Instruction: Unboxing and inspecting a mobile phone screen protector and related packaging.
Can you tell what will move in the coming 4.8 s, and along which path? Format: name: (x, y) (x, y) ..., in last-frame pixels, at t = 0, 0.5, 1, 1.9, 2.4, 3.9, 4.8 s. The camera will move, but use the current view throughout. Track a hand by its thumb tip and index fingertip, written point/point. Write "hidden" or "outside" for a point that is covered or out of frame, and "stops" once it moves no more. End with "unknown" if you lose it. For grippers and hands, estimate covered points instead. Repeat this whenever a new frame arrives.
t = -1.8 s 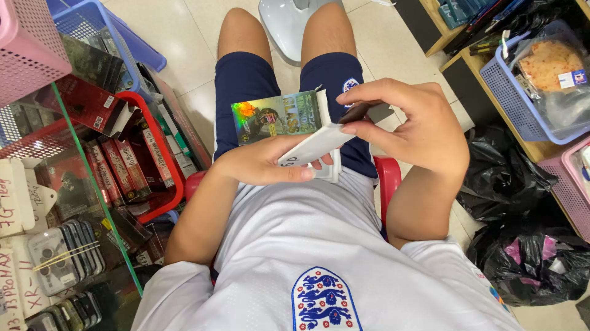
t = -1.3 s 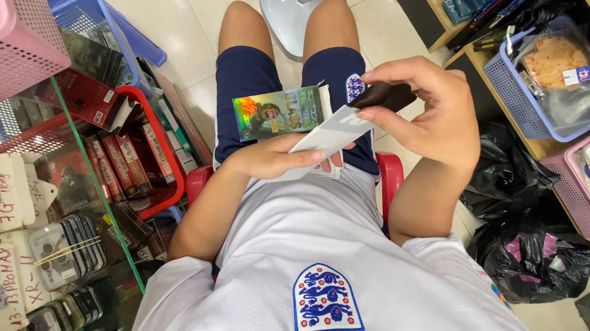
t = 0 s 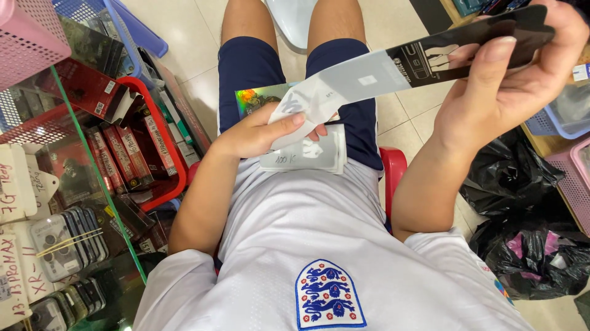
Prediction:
black screen protector: (466, 50) (483, 62) (304, 117) (274, 84) (248, 71) (277, 88) (300, 99)
white sleeve marked 6P: (293, 120) (270, 117) (285, 169) (278, 158) (268, 152) (288, 171) (297, 177)
translucent sleeve with WK logo: (360, 78) (323, 65) (371, 52) (406, 45) (313, 127) hidden (334, 146)
left hand: (303, 117)/(324, 125) (271, 78)/(297, 77) (281, 92)/(307, 90) (229, 66)/(307, 66) (202, 48)/(279, 46) (236, 67)/(283, 42) (260, 74)/(304, 58)
right hand: (503, 40)/(535, 22) outside/(550, 83) (307, 93)/(301, 66) (415, 67)/(427, 61) (319, 150)/(318, 118) (311, 177)/(258, 136) (334, 120)/(283, 73)

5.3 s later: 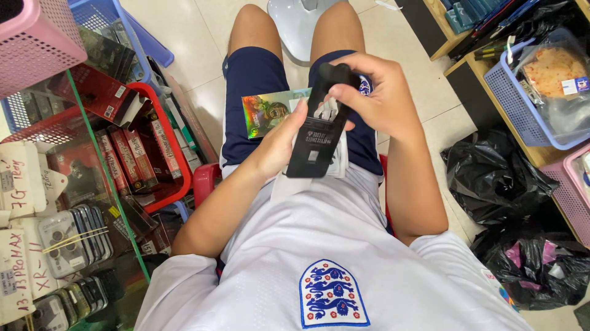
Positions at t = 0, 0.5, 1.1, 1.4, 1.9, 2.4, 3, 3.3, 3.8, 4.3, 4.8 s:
black screen protector: (321, 123) (387, 159) (378, 161) (395, 149) (356, 157) (309, 232) (437, 101) (417, 100) (388, 89) (376, 95) (367, 103)
white sleeve marked 6P: (289, 184) (298, 107) (293, 135) (288, 145) (278, 158) stops
translucent sleeve with WK logo: (338, 158) (338, 158) (326, 117) (323, 116) (256, 139) (258, 134) (241, 147) (255, 146) (272, 134) (272, 147) (271, 146)
left hand: (299, 97)/(339, 106) (287, 73)/(307, 83) (303, 120)/(296, 105) (307, 102)/(297, 113) (282, 115)/(289, 106) (279, 104)/(280, 98) (296, 124)/(288, 113) (298, 128)/(290, 116) (287, 113)/(291, 106) (294, 118)/(297, 115) (306, 128)/(305, 115)
right hand: (337, 88)/(333, 65) (354, 105)/(357, 122) (346, 131)/(352, 129) (365, 126)/(373, 120) (319, 154)/(328, 145) (297, 210)/(279, 191) (516, 105)/(548, 92) (477, 117)/(545, 100) (435, 73)/(456, 71) (419, 72)/(442, 66) (394, 80)/(414, 73)

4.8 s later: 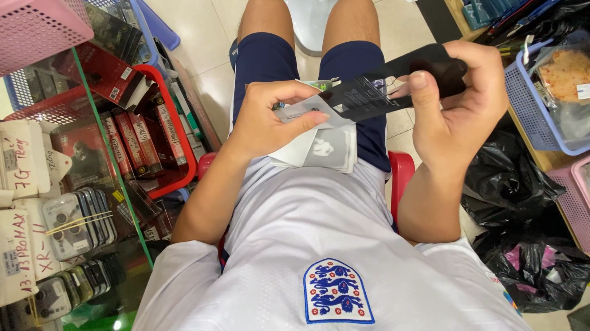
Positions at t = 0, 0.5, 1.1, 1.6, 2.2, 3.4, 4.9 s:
black screen protector: (387, 89) (356, 91) (325, 81) (370, 56) (422, 26) hidden hidden
white sleeve marked 6P: (296, 145) (296, 145) (296, 145) (296, 145) (300, 121) (311, 88) (315, 118)
translucent sleeve with WK logo: (312, 113) (310, 111) (302, 102) (315, 96) (395, 48) (455, 56) (398, 63)
left hand: (321, 113)/(320, 100) (319, 110)/(320, 101) (308, 96)/(308, 82) (320, 100)/(320, 83) (311, 109)/(296, 81) (318, 90)/(300, 44) (319, 99)/(310, 48)
right hand: (418, 66)/(440, 59) (357, 105)/(402, 68) (344, 111)/(351, 77) (330, 104)/(337, 71) (418, 50)/(429, 40) (507, 71)/(553, 38) (444, 49)/(462, 45)

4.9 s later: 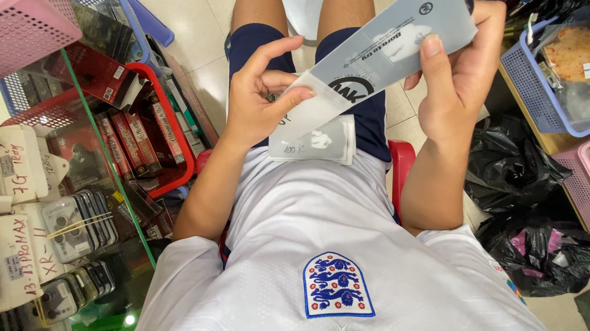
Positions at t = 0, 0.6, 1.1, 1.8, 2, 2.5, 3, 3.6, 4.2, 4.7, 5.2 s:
white sleeve marked 6P: (302, 112) (311, 100) (306, 97) (398, 40) (386, 65) (353, 84) hidden hidden hidden hidden hidden
translucent sleeve with WK logo: (387, 51) (369, 46) hidden hidden hidden hidden hidden hidden hidden hidden hidden
green holographic box: hidden hidden hidden (302, 87) (294, 76) (284, 75) (292, 73) (298, 84) (295, 93) stops
translucent sleeve marked 6P 100K: (312, 141) (312, 141) (312, 141) (312, 141) (312, 141) (312, 141) (312, 141) (327, 121) (325, 103) (334, 108) (345, 120)
left hand: (309, 92)/(296, 40) (313, 92)/(308, 63) (306, 87)/(305, 74) (314, 114)/(316, 54) (308, 99)/(285, 39) (302, 98)/(275, 38) (307, 102)/(292, 32) (327, 114)/(328, 60) (320, 151)/(342, 89) (328, 137)/(354, 117) (337, 149)/(357, 128)
right hand: (434, 34)/(453, 29) (381, 50)/(412, 26) (321, 107)/(329, 63) (428, 57)/(470, 23) (426, 84)/(471, 55) (379, 95)/(402, 83) (351, 76)/(354, 70) (349, 128)/(351, 111) (327, 110)/(343, 87) (349, 93)/(364, 83) (358, 105)/(368, 98)

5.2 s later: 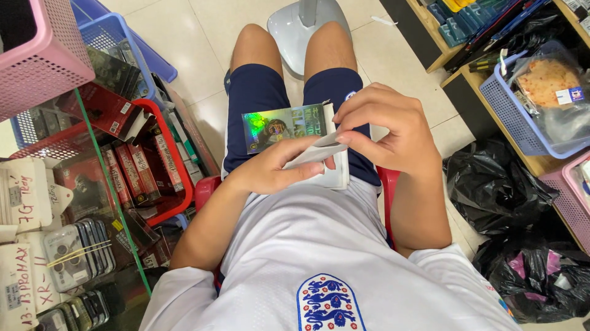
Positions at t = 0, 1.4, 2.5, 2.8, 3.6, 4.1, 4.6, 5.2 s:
translucent sleeve marked 6P 100K: (316, 150) (307, 133) (231, 83) (238, 80) (283, 97) (293, 136) (288, 134) (289, 125)
black screen protector: hidden (332, 142) (268, 96) (272, 98) (306, 125) (342, 126) (380, 104) (396, 87)
left hand: (321, 172)/(339, 152) (307, 139)/(331, 130) (228, 103)/(274, 93) (234, 101)/(275, 95) (276, 111)/(322, 121) (299, 128)/(305, 123) (298, 135)/(294, 125) (294, 129)/(284, 101)
right hand: (337, 133)/(345, 126) (366, 83)/(360, 88) (272, 201)/(246, 163) (282, 194)/(249, 152) (333, 119)/(302, 64) (354, 118)/(358, 99) (429, 105)/(466, 83) (434, 87)/(471, 66)

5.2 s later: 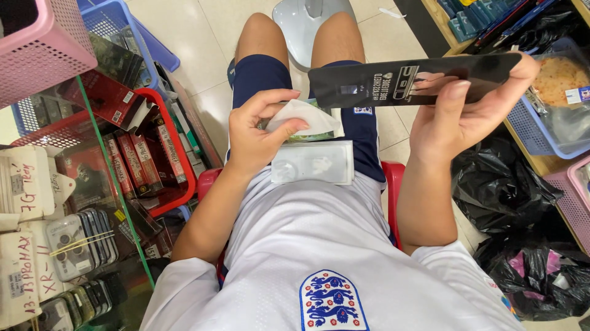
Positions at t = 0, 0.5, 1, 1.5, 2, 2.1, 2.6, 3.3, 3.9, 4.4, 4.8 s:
green holographic box: (309, 129) (309, 129) (305, 125) (302, 121) (299, 118) (298, 118) (303, 97) (288, 111) (296, 98) (304, 106) (301, 106)
translucent sleeve marked 6P 100K: (302, 118) (297, 116) (307, 132) (302, 126) (362, 102) (386, 86) (382, 72) (344, 110) hidden hidden hidden
black screen protector: (412, 82) (403, 80) (382, 93) (326, 102) hidden hidden hidden hidden hidden hidden hidden
left hand: (303, 123)/(295, 94) (301, 118)/(292, 92) (310, 126)/(310, 112) (300, 119)/(300, 106) (317, 121)/(314, 91) (321, 133)/(319, 94) (318, 119)/(305, 63) (299, 137)/(293, 73) (307, 127)/(305, 53) (339, 129)/(337, 70) (339, 125)/(342, 94)
right hand: (453, 82)/(492, 61) (447, 75)/(479, 59) (410, 68)/(448, 53) (350, 106)/(354, 76) (382, 94)/(389, 83) (415, 81)/(424, 74) (418, 82)/(443, 72) (366, 126)/(382, 94) (333, 147)/(341, 126) (339, 165)/(347, 144) (341, 171)/(352, 152)

